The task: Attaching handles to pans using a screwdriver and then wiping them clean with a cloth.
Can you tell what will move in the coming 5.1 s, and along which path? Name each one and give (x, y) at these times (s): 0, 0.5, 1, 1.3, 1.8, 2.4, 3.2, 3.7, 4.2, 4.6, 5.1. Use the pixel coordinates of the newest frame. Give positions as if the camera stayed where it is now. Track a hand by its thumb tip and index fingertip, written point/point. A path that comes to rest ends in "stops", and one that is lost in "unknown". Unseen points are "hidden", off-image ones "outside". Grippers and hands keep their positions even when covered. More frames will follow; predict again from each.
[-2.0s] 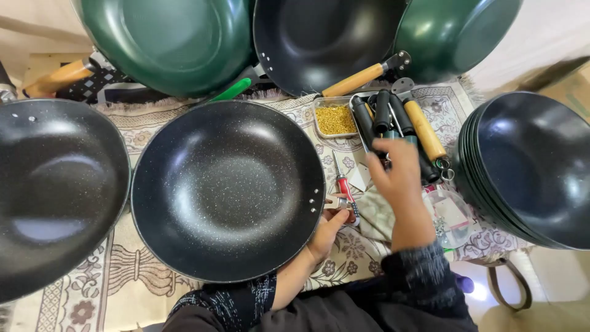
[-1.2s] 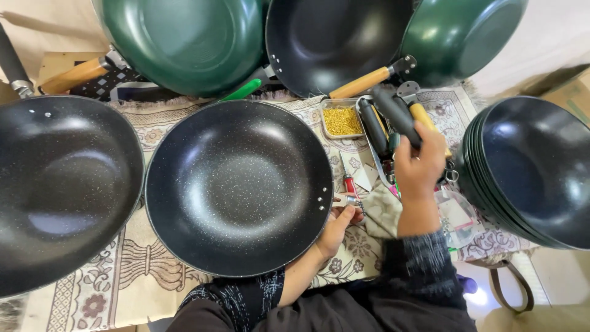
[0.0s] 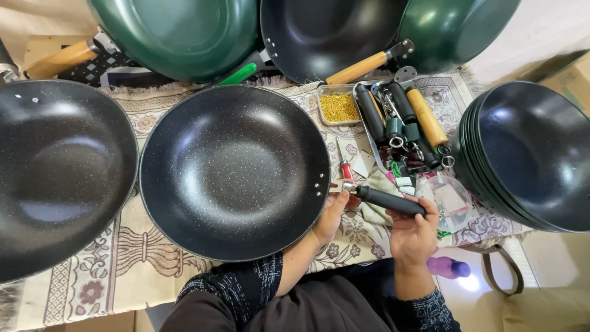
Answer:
right hand: (418, 217)/(423, 202) (409, 219)/(412, 204) (412, 215)/(416, 200) (420, 214)/(422, 203) (423, 211)/(428, 200) (429, 206)/(434, 195) (418, 213)/(419, 203) (409, 215)/(406, 207) (409, 221)/(411, 209) (410, 222)/(413, 213) (416, 224)/(425, 217)

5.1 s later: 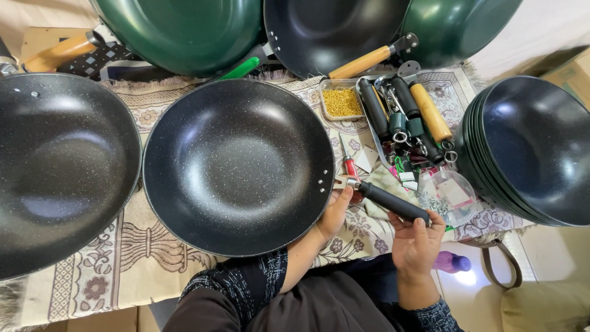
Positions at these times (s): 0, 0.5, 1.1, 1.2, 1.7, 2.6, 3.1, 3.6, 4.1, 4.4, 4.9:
black cylindrical handle grip: (394, 203) (391, 193) (377, 211) (374, 218) (371, 224) (371, 220) (372, 222) (373, 219) (372, 203) (374, 185) (376, 155)
green end cap with ring bolt: (397, 124) (397, 124) (397, 124) (397, 124) (397, 124) (399, 125) (464, 210) (502, 286) (466, 240) (432, 196) (421, 156)
black speckled wok pan: (238, 168) (238, 168) (231, 162) (231, 162) (231, 162) (231, 162) (231, 162) (231, 162) (228, 157) stops
left hand: (350, 187)/(361, 190) (349, 189)/(356, 180) (373, 216)/(375, 196) (376, 233)/(384, 215) (381, 238)/(386, 217) (378, 235)/(383, 215) (377, 235)/(385, 220) (378, 232)/(386, 218) (379, 213)/(384, 198) (385, 189)/(387, 190) (387, 156)/(390, 153)
right hand: (419, 220)/(429, 213) (423, 205)/(431, 193) (404, 226)/(418, 217) (402, 235)/(414, 228) (423, 216)/(420, 209) (394, 136)/(394, 123) (463, 223)/(469, 201) (511, 299)/(501, 276) (466, 247)/(461, 227) (429, 202)/(431, 182) (426, 161)/(443, 148)

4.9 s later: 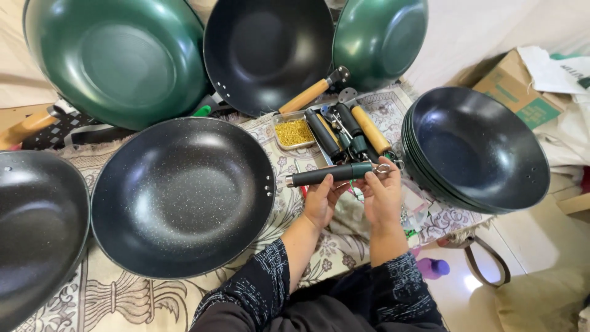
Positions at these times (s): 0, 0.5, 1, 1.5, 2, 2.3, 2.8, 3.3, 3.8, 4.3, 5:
black cylindrical handle grip: (322, 175) (323, 183) (318, 187) (320, 189) (319, 189) (321, 188) (319, 186) (319, 185) (317, 186) stops
green end cap with ring bolt: (363, 170) (363, 180) (358, 183) (362, 185) (361, 187) (364, 184) (358, 183) (357, 182) (359, 183) (351, 182) (348, 181)
black speckled wok pan: (183, 197) (183, 204) (177, 204) (179, 203) (178, 203) (180, 201) (181, 201) (182, 199) (177, 200) (173, 200) (168, 203)
left hand: (332, 175)/(334, 172) (356, 192)/(353, 178) (359, 194)/(352, 175) (361, 194)/(355, 176) (361, 195)/(354, 178) (358, 191)/(352, 178) (350, 194)/(348, 178) (351, 193)/(348, 178) (355, 190)/(350, 173) (352, 190)/(346, 174) (350, 189)/(344, 174)
right hand: (369, 174)/(382, 160) (369, 170)/(372, 173) (385, 186)/(381, 170) (391, 191)/(385, 175) (380, 187)/(386, 177) (389, 188)/(388, 172) (380, 190)/(381, 174) (383, 184)/(379, 176) (377, 176)/(377, 180) (368, 186)/(367, 182) (362, 193)/(362, 175)

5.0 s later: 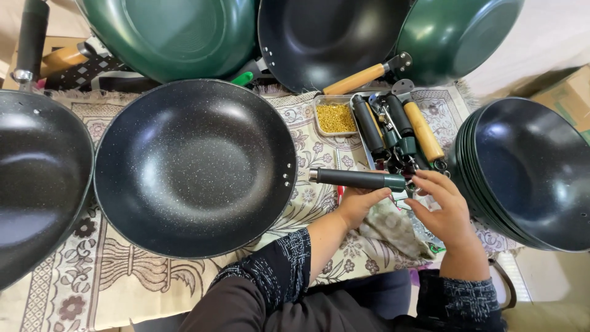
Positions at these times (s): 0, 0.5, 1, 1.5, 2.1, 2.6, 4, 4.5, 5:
left hand: (394, 191)/(389, 172) (395, 189)/(390, 176) (373, 180)/(385, 172) (365, 179)/(384, 173) (364, 180)/(383, 173) stops
right hand: (407, 198)/(413, 179) (405, 194)/(406, 180) (412, 181)/(406, 173) (407, 191)/(409, 182) (413, 183)/(407, 179) (409, 187)/(407, 181) (414, 181)/(403, 171) (413, 190)/(406, 181) (406, 197)/(409, 186)

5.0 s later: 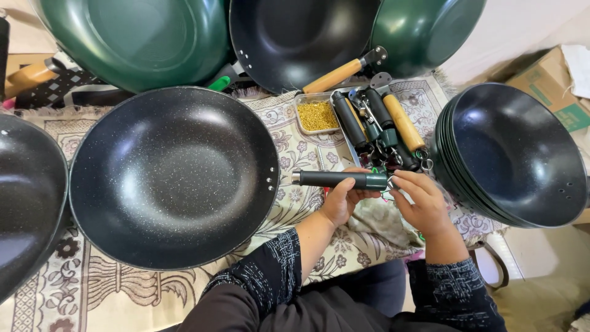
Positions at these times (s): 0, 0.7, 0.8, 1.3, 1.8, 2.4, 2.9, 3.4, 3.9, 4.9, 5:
green end cap with ring bolt: (377, 182) (379, 184) (379, 184) (379, 183) (378, 183) (382, 183) (385, 180) (382, 182) (380, 181) (390, 187) (390, 187)
black speckled wok pan: (174, 178) (175, 179) (175, 179) (178, 176) (178, 178) (182, 178) (186, 180) (188, 181) (186, 186) stops
left hand: (351, 178)/(368, 170) (352, 179)/(370, 170) (352, 180)/(369, 171) (353, 180)/(370, 170) (352, 179)/(370, 170) (355, 179)/(370, 170) (356, 176)/(364, 166) (373, 219)/(376, 202) (374, 187)/(389, 170) (380, 197)/(379, 177) (381, 198)/(380, 177)
right hand: (390, 189)/(391, 178) (392, 192)/(396, 176) (393, 190)/(394, 181) (396, 178)/(392, 166) (393, 180)/(390, 172) (384, 198)/(385, 174) (379, 187)/(383, 166) (382, 191)/(388, 172) (384, 189)/(392, 173) (401, 197)/(404, 185) (401, 194)/(402, 183)

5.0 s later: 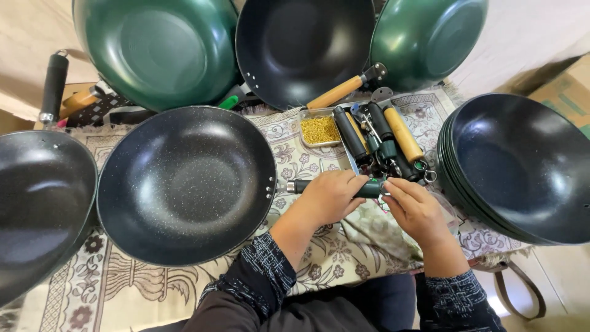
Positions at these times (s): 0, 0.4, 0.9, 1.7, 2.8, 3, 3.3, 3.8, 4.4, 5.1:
left hand: (365, 199)/(364, 180) (363, 196)/(362, 177) (361, 197)/(361, 177) (362, 197)/(361, 178) (362, 199)/(361, 180) (362, 200)/(361, 180) (362, 200)/(362, 181) (362, 201)/(361, 181) (362, 200)/(363, 181) (322, 222)/(325, 196)

